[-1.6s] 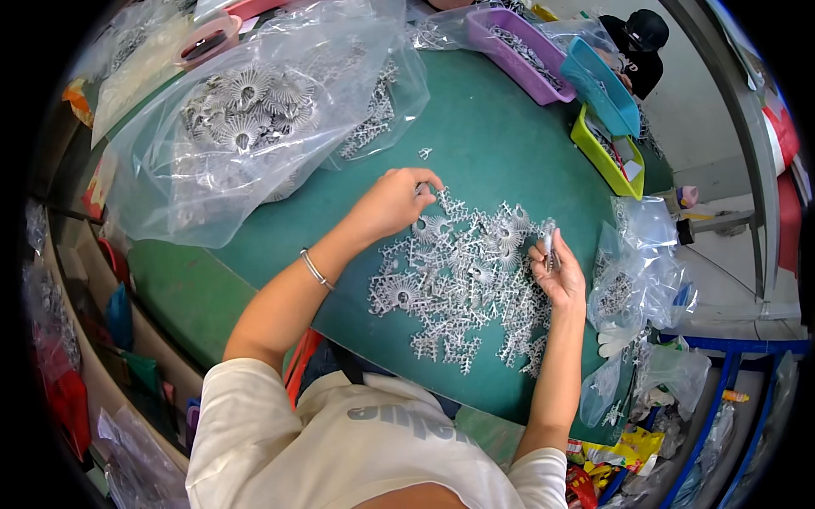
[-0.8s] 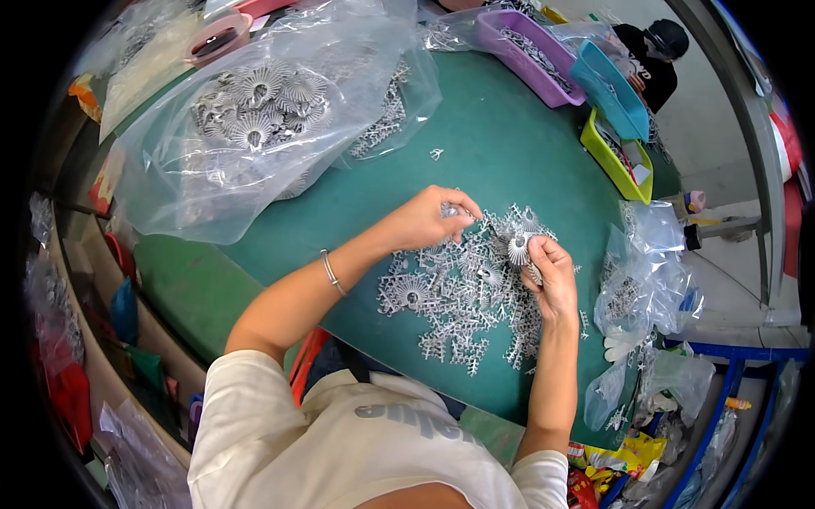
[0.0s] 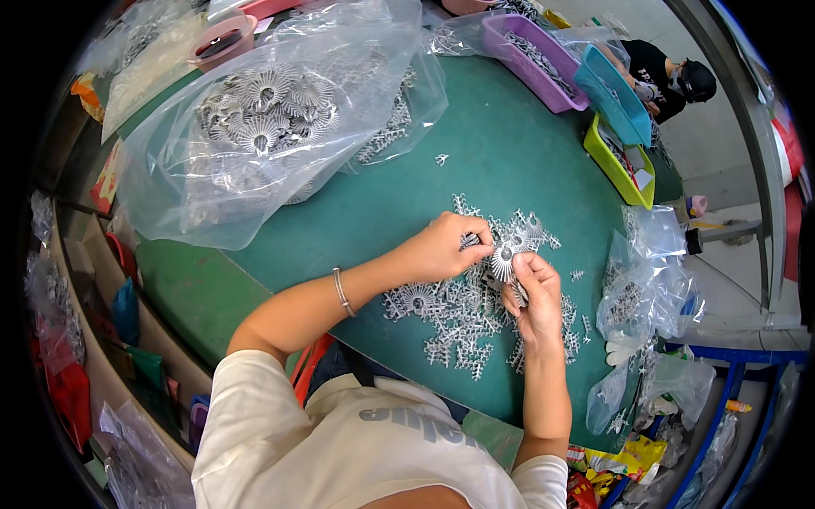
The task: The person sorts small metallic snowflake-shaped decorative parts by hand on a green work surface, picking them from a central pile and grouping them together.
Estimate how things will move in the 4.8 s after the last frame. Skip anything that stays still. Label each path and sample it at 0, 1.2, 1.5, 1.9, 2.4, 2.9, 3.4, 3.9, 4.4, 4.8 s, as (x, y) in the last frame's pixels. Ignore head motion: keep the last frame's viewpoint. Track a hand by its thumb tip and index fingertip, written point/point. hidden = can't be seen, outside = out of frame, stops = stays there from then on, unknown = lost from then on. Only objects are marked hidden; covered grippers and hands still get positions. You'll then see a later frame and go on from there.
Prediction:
stack of silver fan-shaped pieces: (469, 241) (467, 238) (469, 245) (466, 238) (473, 255) (476, 265) (477, 264) (472, 249) (473, 267) (477, 274)
silver fan-shaped piece: (506, 261) (509, 264) (505, 275) (506, 272) (507, 278) (508, 282) (509, 278) (520, 280) (513, 280) (505, 288)
small handful of silver fan-shaped pieces: (518, 294) (524, 300) (518, 306) (524, 304) (521, 310) (522, 311) (520, 307) (530, 307) (523, 307) (513, 315)
left hand: (489, 251)/(484, 250) (493, 245)/(490, 251) (493, 258)/(486, 265) (490, 248)/(486, 254) (490, 267)/(484, 268) (495, 277)/(489, 279) (499, 272)/(494, 275) (495, 256)/(498, 259) (501, 262)/(502, 269) (502, 284)/(497, 282)
right hand: (520, 255)/(509, 265) (526, 260)/(510, 273) (522, 270)/(508, 278) (525, 267)/(512, 281) (522, 268)/(514, 280) (523, 272)/(511, 283) (523, 270)/(513, 279) (533, 273)/(524, 280) (521, 273)/(512, 281) (515, 278)/(500, 281)

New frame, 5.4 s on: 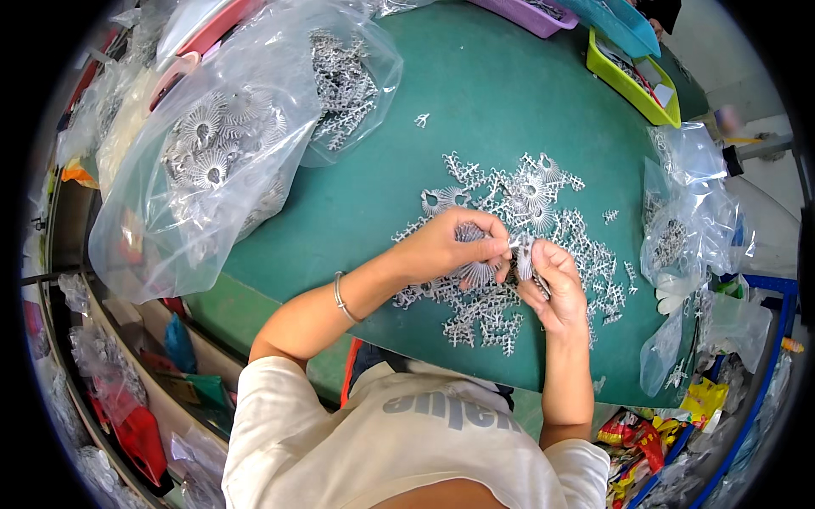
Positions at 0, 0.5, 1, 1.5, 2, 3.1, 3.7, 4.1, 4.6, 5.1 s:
stack of silver fan-shaped pieces: (474, 255) (464, 247) (440, 197) (403, 170) (427, 179) (428, 185) (458, 212) (447, 187) (432, 190) (432, 189)
silver fan-shaped piece: (523, 258) (555, 260) (674, 373) hidden hidden hidden hidden hidden hidden hidden
small handful of silver fan-shaped pieces: (540, 285) (568, 299) (663, 388) (661, 342) hidden (586, 219) (555, 241) (579, 237) (569, 222) (560, 210)
left hand: (508, 246)/(502, 259) (490, 226)/(490, 234) (445, 167)/(469, 149) (423, 157)/(430, 138) (437, 193)/(433, 163) (456, 167)/(453, 166) (461, 231)/(461, 202) (463, 203)/(469, 179) (446, 163)/(462, 154) (446, 162)/(462, 153)
right hand: (539, 244)/(527, 255) (571, 262)/(563, 265) (673, 377)/(670, 375) (676, 319)/(675, 304) (540, 197)/(547, 180) (586, 200)/(582, 199) (537, 231)/(541, 229) (592, 220)/(590, 221) (535, 214)/(531, 185) (548, 218)/(555, 210)

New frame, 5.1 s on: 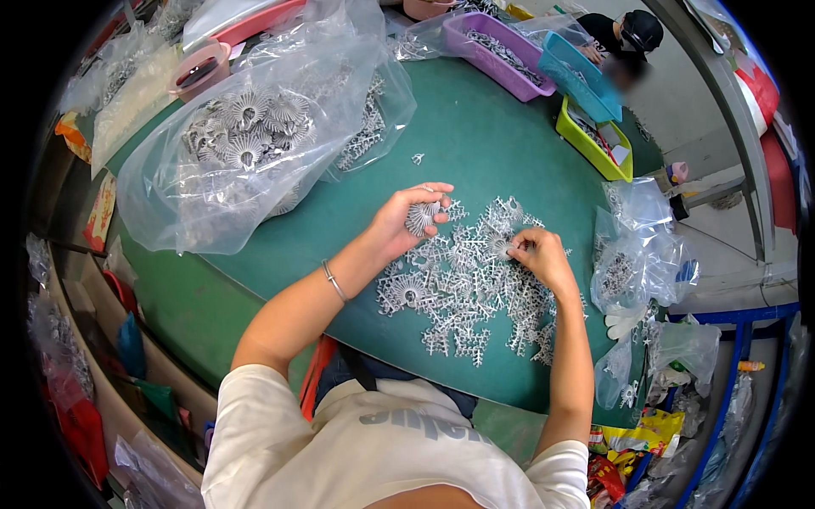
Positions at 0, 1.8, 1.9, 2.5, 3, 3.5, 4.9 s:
small handful of silver fan-shaped pieces: (523, 246) (512, 247) (511, 248) (528, 252) (549, 260) (529, 214) (548, 227)
right hand: (513, 252)/(520, 246) (501, 248)/(509, 238) (500, 248)/(508, 237) (520, 248)/(528, 246) (555, 250)/(549, 246) (511, 214)/(519, 204) (561, 211)/(539, 196)

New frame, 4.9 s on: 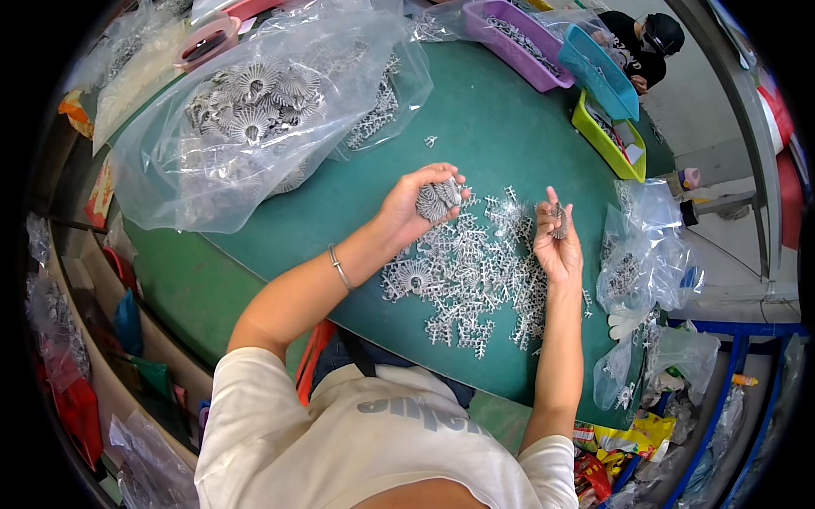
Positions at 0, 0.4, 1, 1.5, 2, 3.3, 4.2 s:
stack of silver fan-shaped pieces: (438, 200) (435, 200) (434, 201) (418, 190) (388, 170) (422, 177) (429, 181)
small handful of silver fan-shaped pieces: (558, 220) (521, 231) (522, 237) (526, 130) (438, 151) hidden (489, 234)
left hand: (445, 172)/(450, 170) (445, 173)/(449, 170) (443, 174)/(448, 172) (422, 163)/(424, 159) (381, 141)/(381, 139) (421, 141)/(429, 145) (432, 153)/(439, 151)
right hand: (572, 204)/(550, 187) (506, 230)/(508, 219) (516, 212)/(517, 216) (528, 106)/(518, 99) (431, 161)/(438, 152) (428, 273)/(438, 255) (479, 248)/(471, 233)

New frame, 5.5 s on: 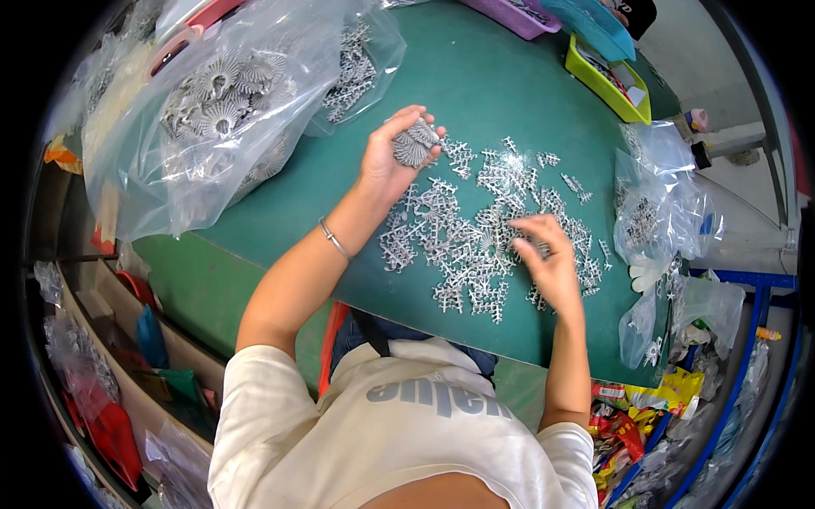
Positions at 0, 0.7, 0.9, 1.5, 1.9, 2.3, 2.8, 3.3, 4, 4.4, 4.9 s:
stack of silver fan-shaped pieces: (414, 143) (411, 143) (410, 143) (411, 142) (436, 172) (507, 252) (504, 278) (209, 101) hidden hidden hidden
small bunch of silver snowflake pieces: hidden hidden hidden hidden hidden hidden hidden (508, 272) (538, 284) (541, 288) (545, 292)
left hand: (411, 112)/(419, 108) (408, 114)/(415, 110) (409, 115)/(416, 110) (409, 113)/(416, 108) (444, 144)/(450, 141) (500, 230)/(514, 225) (500, 246)/(509, 230) (184, 72)/(191, 64) (182, 90)/(168, 66) (219, 112)/(206, 75) (449, 315)/(464, 294)
right hand: (517, 243)/(513, 223) (501, 250)/(506, 234) (495, 251)/(507, 237) (511, 251)/(524, 251) (555, 243)/(552, 218) (495, 253)/(512, 223) (527, 292)/(544, 233) (493, 273)/(502, 247) (523, 276)/(528, 259) (514, 273)/(520, 261) (543, 290)/(548, 265)

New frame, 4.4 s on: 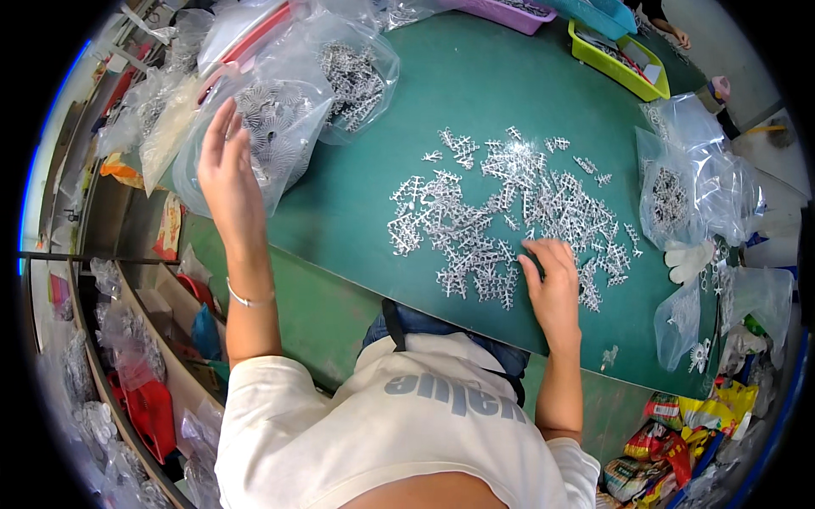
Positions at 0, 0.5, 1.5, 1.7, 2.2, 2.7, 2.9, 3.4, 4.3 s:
silver snowflake branch piece: (497, 288) (497, 288) (484, 276) (480, 277) (479, 275) (483, 282) (486, 289) (493, 300) (491, 302)
small bunch of silver snowflake pieces: (551, 272) (558, 278) (526, 302) (543, 295) (533, 292) (530, 297) (523, 299) (511, 324) (533, 319)
left hand: (240, 129)/(231, 104) (457, 301)/(470, 278) (463, 284)/(466, 274) (458, 281)/(458, 270) (459, 281)/(469, 266) (468, 286)/(480, 272) (471, 291)/(483, 279) (475, 295)/(480, 291) (478, 301)/(482, 299)
right hand: (526, 259)/(530, 246) (555, 275)/(561, 249) (519, 294)/(531, 283) (527, 288)/(540, 274) (538, 290)/(539, 283) (511, 287)/(506, 271) (499, 288)/(494, 283) (510, 296)/(505, 311) (512, 299)/(507, 298)

